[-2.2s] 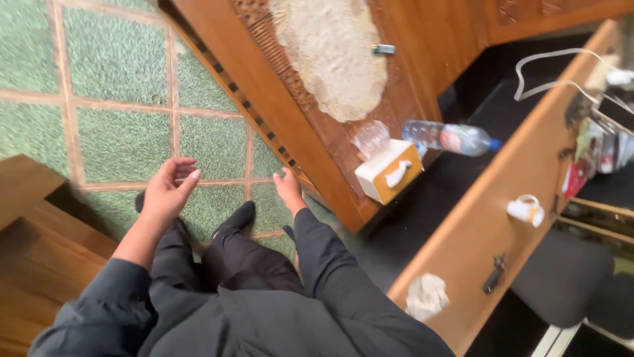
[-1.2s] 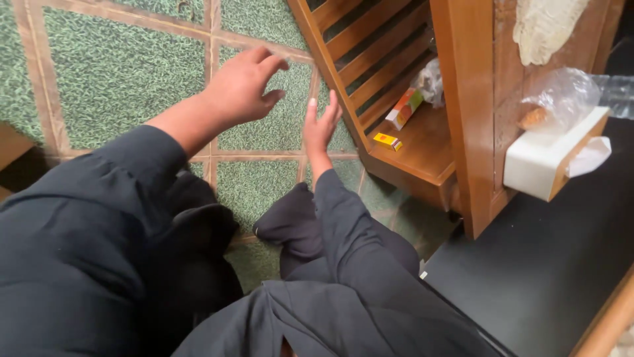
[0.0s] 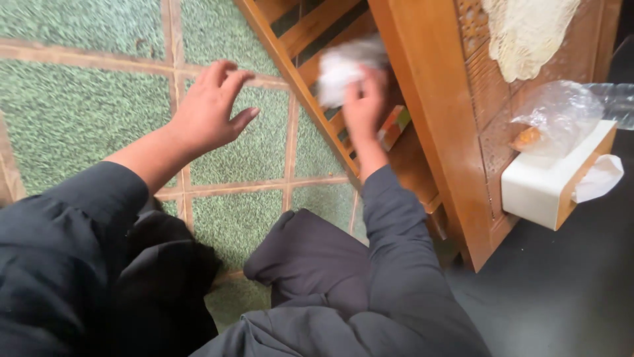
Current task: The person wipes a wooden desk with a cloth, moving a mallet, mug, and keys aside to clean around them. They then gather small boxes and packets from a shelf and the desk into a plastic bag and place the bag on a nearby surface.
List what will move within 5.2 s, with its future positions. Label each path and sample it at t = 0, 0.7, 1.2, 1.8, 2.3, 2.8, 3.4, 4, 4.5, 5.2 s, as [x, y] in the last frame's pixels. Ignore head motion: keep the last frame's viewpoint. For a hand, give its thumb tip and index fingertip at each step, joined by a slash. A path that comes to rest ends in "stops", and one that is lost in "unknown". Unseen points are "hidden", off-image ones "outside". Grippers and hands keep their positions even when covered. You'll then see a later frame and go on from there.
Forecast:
white plastic trash bag: [347, 71] [115, 88] [110, 58] [95, 50] [87, 53] [53, 80] [49, 102] [41, 106] [89, 88] [208, 120]
yellow open-top ashtray box: hidden outside outside outside outside [196, 100] [159, 79] [141, 78] [178, 106] [366, 114]
left hand: [255, 110]/[250, 73] [148, 92]/[151, 90] [146, 87]/[135, 92] [142, 91]/[132, 77] [146, 88]/[137, 82] [158, 115]/[157, 99] [170, 114]/[166, 105] [172, 113]/[170, 97] [184, 115]/[185, 95] [192, 134]/[189, 116]
right hand: [356, 83]/[361, 67] [221, 96]/[211, 85] outside outside outside [219, 104]/[229, 70] [182, 106]/[160, 63] [182, 113]/[145, 81] [206, 132]/[199, 95] [368, 123]/[361, 116]

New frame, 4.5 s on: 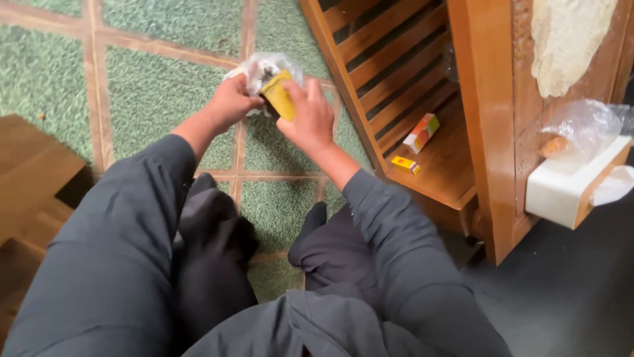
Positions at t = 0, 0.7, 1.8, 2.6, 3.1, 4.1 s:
white plastic trash bag: [260, 73] [285, 101] [295, 109] [324, 164] [395, 271] [380, 284]
yellow open-top ashtray box: [279, 94] [406, 116] stops
orange, green and white medicine carton: [421, 133] [421, 133] [422, 127] [376, 163] [437, 253] [420, 254]
left hand: [263, 103]/[263, 86] [269, 120]/[266, 105] [278, 126]/[275, 115] [326, 157]/[334, 121] [387, 273]/[384, 224] [387, 259]/[393, 244]
right hand: [286, 119]/[289, 87] [403, 125]/[397, 119] [413, 133]/[428, 134] [381, 193]/[397, 174] [467, 269]/[469, 255] [450, 276]/[462, 250]

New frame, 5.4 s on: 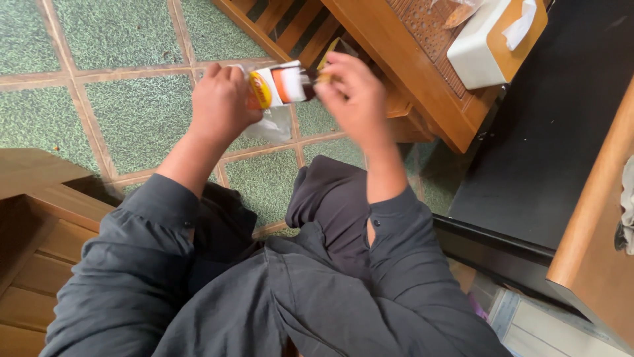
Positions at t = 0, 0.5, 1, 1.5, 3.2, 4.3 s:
white plastic trash bag: [269, 122] [271, 106] [273, 105] [283, 125] [280, 103] [203, 89]
orange, green and white medicine carton: [263, 88] [259, 76] [258, 78] [275, 83] [286, 109] hidden
brown medicine bottle with orange label: [295, 84] [358, 46] [334, 58] [286, 78] hidden hidden
clear plastic bag with orange food scrap: [463, 10] [463, 10] [463, 10] [463, 10] hidden [299, 107]
left hand: [252, 106]/[242, 85] [250, 102]/[229, 82] [254, 101]/[233, 81] [268, 107]/[249, 90] [269, 113]/[259, 107] [257, 104]/[247, 101]
right hand: [322, 85]/[325, 73] [411, 55]/[408, 35] [378, 62]/[381, 41] [280, 96]/[294, 54] [449, 30]/[458, 25] [320, 107]/[326, 91]

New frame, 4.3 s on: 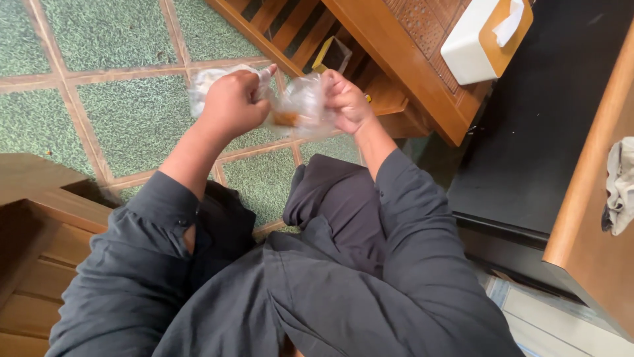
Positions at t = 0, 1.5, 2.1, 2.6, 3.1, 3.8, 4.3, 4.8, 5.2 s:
white plastic trash bag: [210, 87] [189, 105] [209, 82] [189, 96] [213, 96] [235, 79] [283, 100] [534, 30] outside
clear plastic bag with orange food scrap: [302, 104] [256, 128] [256, 127] [256, 126] [272, 122] [295, 78] [387, 83] outside outside
small yellow box: [368, 98] [368, 98] [368, 98] [368, 98] [368, 98] [357, 93] [367, 119] outside outside
left hand: [263, 102]/[253, 99] [273, 101]/[277, 96] [275, 102]/[272, 102] [261, 99]/[283, 68] [262, 107]/[260, 107] [254, 109]/[266, 80] [314, 135]/[321, 99] [536, 128]/[563, 93] outside
right hand: [323, 104]/[329, 88] [258, 138]/[254, 139] [267, 98]/[258, 95] [254, 126]/[250, 116] [284, 141]/[278, 126] [357, 92]/[363, 84] [359, 131]/[351, 127] [598, 164]/[607, 146] outside

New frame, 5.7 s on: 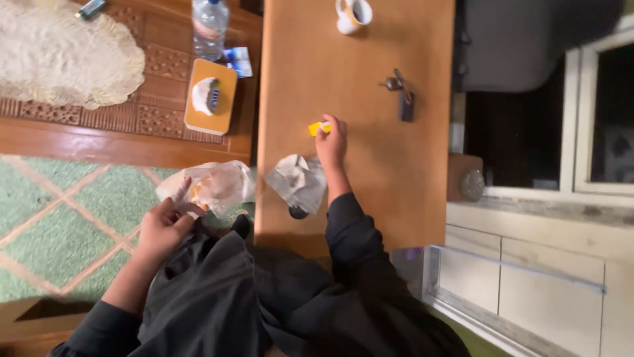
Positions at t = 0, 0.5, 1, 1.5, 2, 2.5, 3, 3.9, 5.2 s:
white plastic trash bag: [188, 187] [134, 156] [122, 169] [150, 172] [125, 169] [165, 152] [342, 219] [470, 218] [493, 173]
clear plastic bag with orange food scrap: [230, 185] [181, 152] [166, 163] [172, 164] [169, 165] [225, 170] [367, 217] [487, 234] [500, 163]
small yellow box: [319, 128] [320, 125] [320, 125] [320, 125] [320, 125] [327, 126] [384, 201] [472, 235] [507, 155]
white tissue box with wooden lid: [211, 96] [208, 94] [196, 113] [196, 112] [196, 112] [196, 112] [196, 112] hidden hidden
blue and white packet: [238, 61] [238, 61] [238, 61] [237, 65] [229, 79] [309, 160] [379, 228] [468, 258] [516, 173]
left hand: [189, 215]/[184, 202] [165, 187]/[163, 154] [147, 197]/[144, 165] [145, 214]/[142, 180] [141, 205]/[143, 167] [184, 190]/[192, 150] [338, 246]/[340, 207] [475, 238]/[485, 211] [498, 198]/[491, 179]
right hand: [319, 129]/[325, 114] [218, 94]/[229, 83] [203, 108]/[223, 87] [228, 69]/[235, 70] [243, 95]/[244, 97] [318, 129]/[344, 118] [385, 203]/[393, 195] [473, 239]/[475, 233] [510, 158]/[508, 151]

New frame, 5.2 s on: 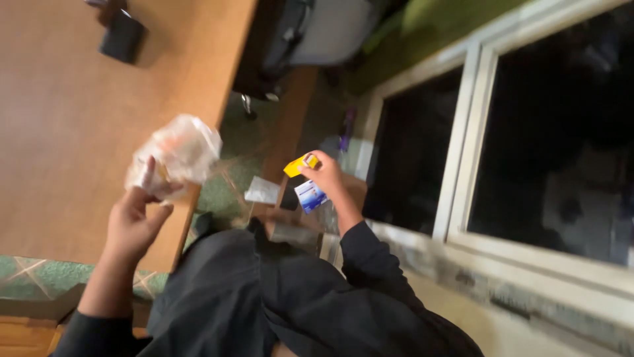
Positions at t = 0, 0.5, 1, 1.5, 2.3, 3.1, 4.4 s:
white plastic trash bag: [163, 159] [142, 135] outside outside outside outside outside
clear plastic bag with orange food scrap: [192, 147] [196, 123] outside outside outside outside outside
small yellow box: [300, 165] [279, 81] outside outside outside hidden hidden
blue and white packet: [311, 194] [291, 118] outside outside outside outside outside
left hand: [169, 207]/[155, 168] [168, 157]/[167, 137] [201, 26]/outside outside outside outside outside
right hand: [300, 169]/[305, 158] [280, 86]/[285, 73] outside outside outside outside outside

